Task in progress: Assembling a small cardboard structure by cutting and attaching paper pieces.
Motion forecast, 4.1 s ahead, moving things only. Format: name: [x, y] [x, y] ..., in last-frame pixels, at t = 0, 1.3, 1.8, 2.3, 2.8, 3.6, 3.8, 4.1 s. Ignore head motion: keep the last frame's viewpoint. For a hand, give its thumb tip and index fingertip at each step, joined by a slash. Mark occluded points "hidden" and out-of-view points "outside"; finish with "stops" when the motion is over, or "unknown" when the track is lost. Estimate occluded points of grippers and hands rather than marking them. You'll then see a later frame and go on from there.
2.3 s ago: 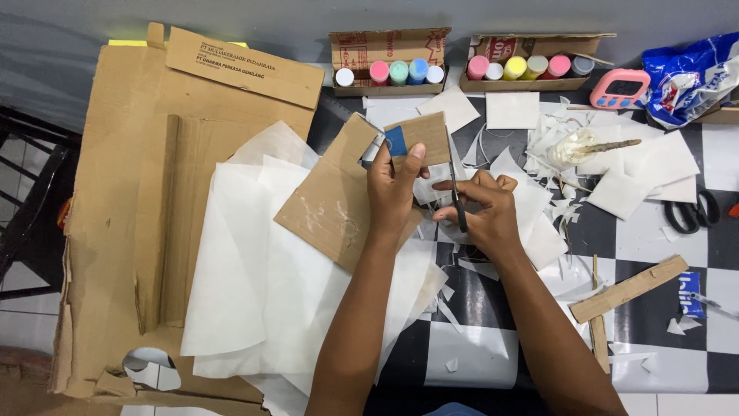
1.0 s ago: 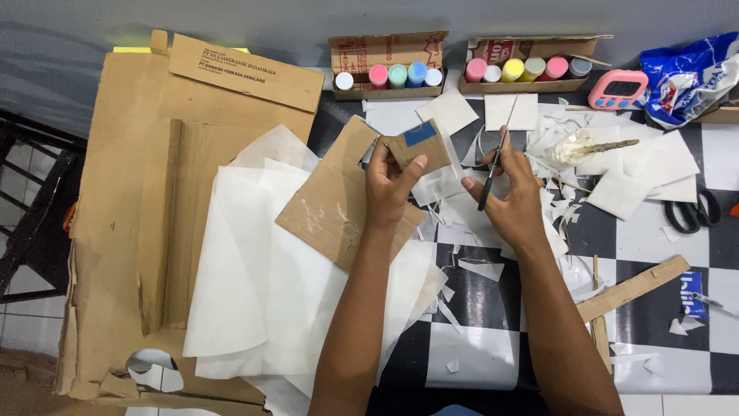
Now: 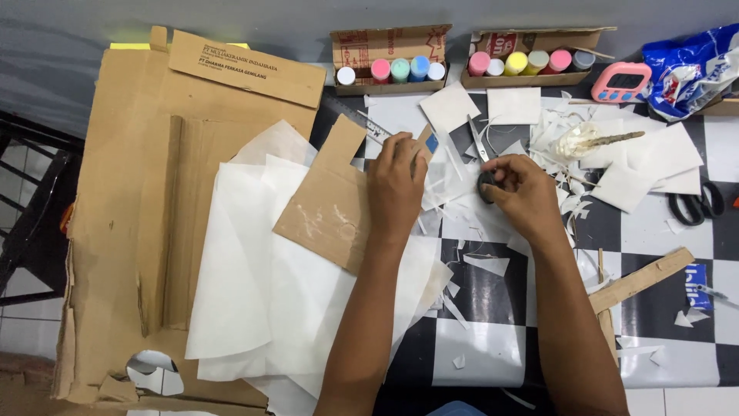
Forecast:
small cardboard square with blue patch: [425, 144] [450, 150] [479, 155] [463, 158] [452, 156] stops
translucent white paper square: hidden [500, 146] [488, 146] [470, 152] [458, 154] [452, 152] stops
black-handled scissors: [484, 162] [518, 163] stops
left hand: [420, 154]/[416, 148] [444, 148]/[443, 147] [473, 156]/[469, 145] [467, 156]/[468, 149] [451, 152]/[451, 145] stops
right hand: [483, 191]/[485, 170] [512, 158]/[520, 147] [483, 166]/[494, 151] [474, 171]/[487, 158] [485, 164]/[492, 157] [468, 176]/[485, 158] stops

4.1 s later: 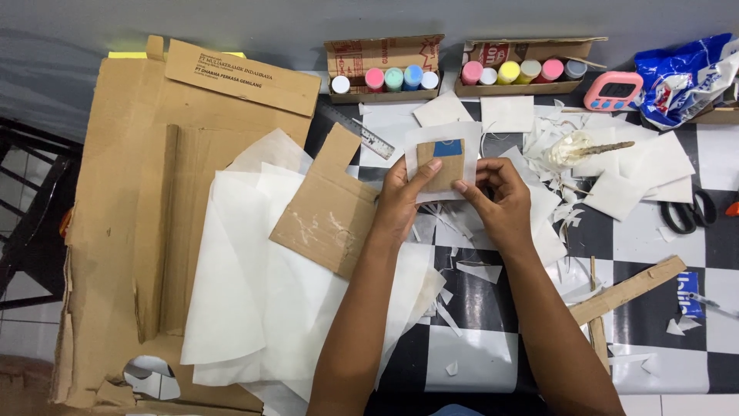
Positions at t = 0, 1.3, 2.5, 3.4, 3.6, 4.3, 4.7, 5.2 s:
small cardboard square with blue patch: [440, 165] [442, 167] [438, 163] [437, 165] [435, 166] [419, 188] [424, 203] [429, 202]
translucent white paper square: [442, 162] [443, 163] [438, 160] [438, 160] [437, 162] [424, 185] [430, 202] [433, 199]
black-handled scissors: [491, 183] [491, 183] [491, 183] [491, 183] [491, 183] [485, 189] [481, 207] [501, 250]
left hand: [440, 159]/[438, 153] [442, 162]/[443, 154] [443, 161]/[441, 151] [439, 161]/[441, 151] [438, 161]/[440, 156] [415, 183]/[418, 177] [423, 205]/[419, 201] [429, 202]/[424, 203]
right hand: [457, 184]/[475, 167] [460, 183]/[472, 170] [457, 180]/[468, 167] [455, 181]/[467, 168] [463, 177]/[473, 169] [501, 200]/[508, 180] [517, 209]/[503, 185] [538, 262]/[513, 206]

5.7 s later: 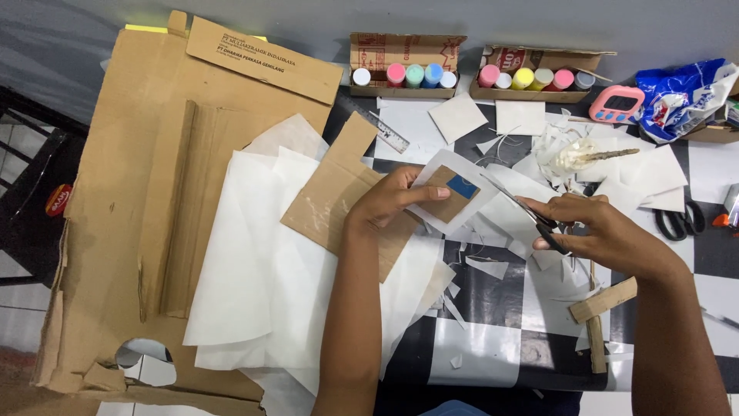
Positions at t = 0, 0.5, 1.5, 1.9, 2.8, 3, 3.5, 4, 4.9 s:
black-handled scissors: [532, 216] [531, 213] [527, 210] [522, 207] [520, 204] [516, 202] [512, 199] [509, 196] [506, 193]
left hand: [447, 193]/[437, 197] [446, 194]/[433, 198] [446, 195]/[432, 199] [447, 196]/[424, 199] [447, 196]/[438, 198] [446, 196]/[448, 196] [446, 195]/[441, 198] [449, 196]/[447, 199] [451, 199]/[454, 197]
right hand: [541, 236]/[517, 194] [544, 240]/[521, 197] [538, 243]/[518, 194] [534, 234]/[515, 191] [528, 236]/[511, 192] [525, 232]/[507, 188] [524, 222]/[505, 186] [518, 228]/[502, 185] [519, 216]/[502, 178]

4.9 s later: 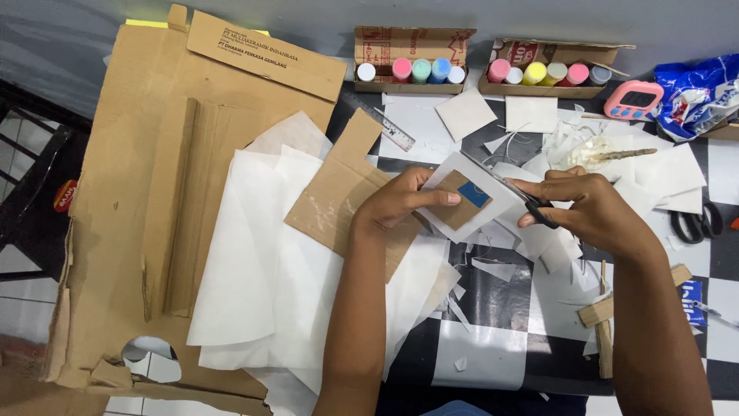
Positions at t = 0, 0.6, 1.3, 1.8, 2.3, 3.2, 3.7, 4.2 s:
small cardboard square with blue patch: [460, 199] [438, 151] [466, 164] [469, 165] [458, 157] stops
translucent white paper square: [464, 196] [441, 147] [467, 161] [473, 161] [461, 155] stops
black-handled scissors: [516, 194] [506, 179] [508, 190] stops
left hand: [458, 200]/[462, 199] [439, 150]/[441, 142] [469, 163]/[470, 155] [472, 163]/[472, 158] [460, 158]/[458, 142] [459, 159]/[458, 145] [459, 160]/[460, 150] [457, 162]/[455, 147]
right hand: [529, 218]/[512, 179] [517, 201]/[518, 174] [479, 183]/[499, 170] [480, 186]/[504, 169] [632, 152]/[647, 153] [667, 160]/[663, 158] [642, 155]/[638, 154] [647, 161]/[642, 161]

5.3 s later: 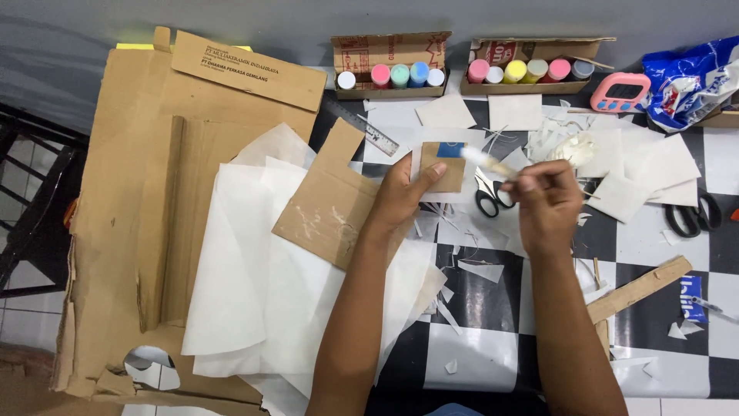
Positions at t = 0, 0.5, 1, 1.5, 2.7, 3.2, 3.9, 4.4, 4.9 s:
wooden glue stick: [494, 165] [469, 164] [468, 164] [479, 161] [488, 159] [486, 161] [488, 160] stops
right hand: [522, 175]/[529, 172] [488, 176]/[496, 171] [492, 175]/[499, 169] [505, 172]/[511, 169] [511, 167]/[517, 166] [508, 168]/[514, 165] [511, 168]/[517, 166] stops

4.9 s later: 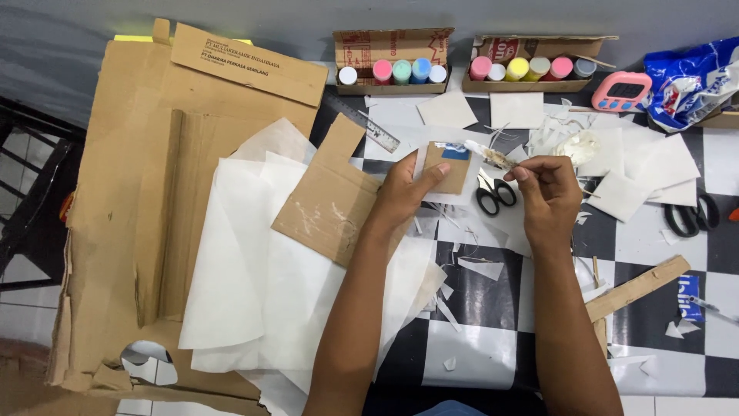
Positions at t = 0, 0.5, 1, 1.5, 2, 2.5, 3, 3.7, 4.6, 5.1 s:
wooden glue stick: [493, 156] [493, 157] [493, 158] [480, 162] [474, 165] [472, 165] [473, 165] [483, 163] [491, 161] [602, 160]
right hand: [517, 166]/[523, 163] [519, 165]/[524, 163] [520, 166]/[524, 164] [505, 171]/[510, 169] [497, 173]/[502, 170] [494, 173]/[499, 171] [498, 173]/[502, 170] [508, 172]/[514, 169] [515, 169]/[521, 167] [620, 165]/[633, 164]

